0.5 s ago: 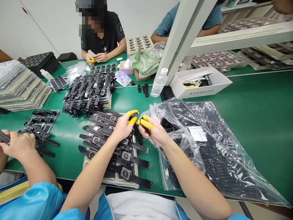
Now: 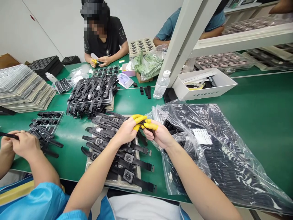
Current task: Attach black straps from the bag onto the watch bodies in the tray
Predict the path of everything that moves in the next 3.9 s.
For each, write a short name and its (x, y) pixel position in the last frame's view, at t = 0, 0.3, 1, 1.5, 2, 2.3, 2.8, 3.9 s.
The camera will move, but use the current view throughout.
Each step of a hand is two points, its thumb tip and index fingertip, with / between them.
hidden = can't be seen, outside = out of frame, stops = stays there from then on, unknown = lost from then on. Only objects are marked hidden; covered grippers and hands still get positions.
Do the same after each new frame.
black smartwatch body: (140, 122) (140, 122) (140, 123) (140, 123) (138, 123) (123, 112) (127, 120) (127, 120)
black watch strap pair: (147, 128) (148, 128) (146, 128) (146, 128) (147, 128) (135, 118) (137, 124) (137, 124)
left hand: (137, 125)/(147, 117) (138, 125)/(147, 117) (138, 125)/(147, 118) (139, 126)/(147, 118) (140, 126)/(147, 116) (125, 116)/(129, 104) (91, 158)/(99, 156) (83, 179)/(84, 180)
right hand: (142, 124)/(145, 127) (143, 124)/(145, 126) (144, 124)/(145, 127) (143, 123)/(146, 127) (143, 121)/(144, 124) (142, 123)/(140, 123) (147, 119)/(147, 121) (142, 127)/(140, 127)

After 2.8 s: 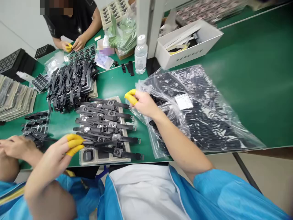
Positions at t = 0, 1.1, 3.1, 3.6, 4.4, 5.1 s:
black smartwatch body: (88, 155) hidden (70, 164) (111, 102) (120, 109) (119, 107)
black watch strap pair: hidden hidden (159, 106) (122, 116) (126, 118) (126, 116)
left hand: (76, 148)/(85, 144) (81, 165)/(82, 166) (69, 168)/(72, 160) (116, 100)/(112, 101) (117, 111)/(125, 102) (116, 110)/(123, 102)
right hand: (123, 99)/(125, 101) (123, 108)/(123, 109) (158, 98)/(164, 94) (115, 110)/(127, 109) (119, 110)/(122, 115) (119, 109)/(122, 114)

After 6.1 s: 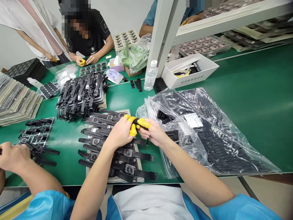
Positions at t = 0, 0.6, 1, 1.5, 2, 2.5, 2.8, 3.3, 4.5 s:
black smartwatch body: (135, 122) (135, 122) (116, 112) (133, 121) (135, 120) (135, 121) (144, 128) (110, 155) (110, 161)
black watch strap pair: (143, 128) (143, 129) (132, 125) (141, 131) (141, 128) (142, 130) (151, 134) (125, 154) (124, 163)
left hand: (132, 127)/(136, 119) (133, 125)/(139, 118) (119, 111)/(117, 110) (132, 125)/(140, 115) (132, 124)/(140, 114) (136, 126)/(141, 113) (140, 134)/(152, 122) (91, 161)/(96, 160) (86, 187)/(87, 189)
right hand: (137, 120)/(141, 127) (138, 121)/(140, 127) (134, 125)/(137, 134) (135, 126)/(138, 129) (138, 121)/(141, 126) (139, 121)/(141, 126) (146, 130)/(148, 134) (132, 165)/(134, 165) (115, 163)/(115, 157)

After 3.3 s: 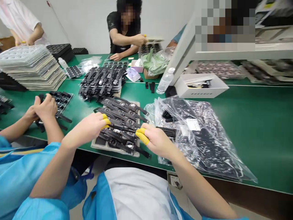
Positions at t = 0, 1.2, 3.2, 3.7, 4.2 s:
black watch strap pair: (130, 131) (128, 137) hidden hidden hidden
tray of strapped watches: (119, 127) (119, 127) (240, 133) (256, 139) (270, 145)
left hand: (104, 125)/(107, 127) (89, 150)/(90, 152) (135, 127)/(142, 122) unknown
right hand: (137, 135)/(136, 138) (121, 135)/(120, 132) outside unknown

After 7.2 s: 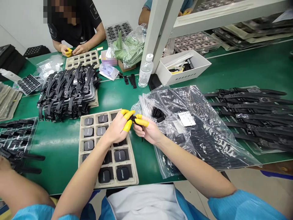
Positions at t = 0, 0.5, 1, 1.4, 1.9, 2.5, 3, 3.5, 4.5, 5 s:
black smartwatch body: (132, 117) (130, 118) (92, 106) (130, 119) (131, 118) (123, 115) (116, 116) (116, 115) hidden hidden
black watch strap pair: (140, 125) (139, 125) (113, 112) (135, 128) (136, 125) (133, 119) (126, 117) (127, 118) hidden hidden
black watch strap pair: hidden hidden hidden hidden hidden hidden hidden (156, 137) (132, 131) (138, 130)
left hand: (129, 122)/(136, 112) (130, 122)/(134, 114) (100, 101)/(99, 101) (126, 122)/(136, 115) (129, 123)/(136, 113) (119, 119)/(125, 106) (103, 113)/(108, 112) (102, 121)/(102, 121) (123, 119)/(127, 111) (125, 121)/(134, 115)
right hand: (135, 119)/(137, 121) (134, 119)/(136, 122) (129, 122)/(132, 126) (131, 124)/(133, 126) (134, 120)/(136, 122) (130, 121)/(131, 121) (131, 118)/(129, 117) (163, 137)/(160, 134) (129, 123)/(129, 124) (131, 122)/(132, 125)

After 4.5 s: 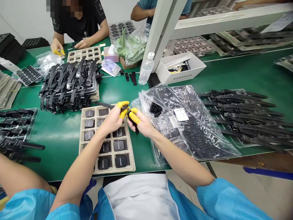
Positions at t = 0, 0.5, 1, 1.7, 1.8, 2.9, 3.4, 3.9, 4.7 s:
black smartwatch body: (124, 108) (128, 111) (129, 112) (123, 106) (109, 99) (130, 111) (129, 111) (118, 107) (103, 110)
black watch strap pair: (133, 121) (138, 121) (139, 119) (138, 120) (128, 113) (135, 117) (137, 118) (127, 112) (115, 114)
left hand: (124, 111)/(129, 103) (126, 113)/(134, 107) (127, 116)/(133, 108) (125, 106)/(123, 104) (113, 98)/(110, 98) (128, 115)/(136, 105) (129, 115)/(134, 105) (98, 109)/(102, 109) (89, 110)/(89, 109)

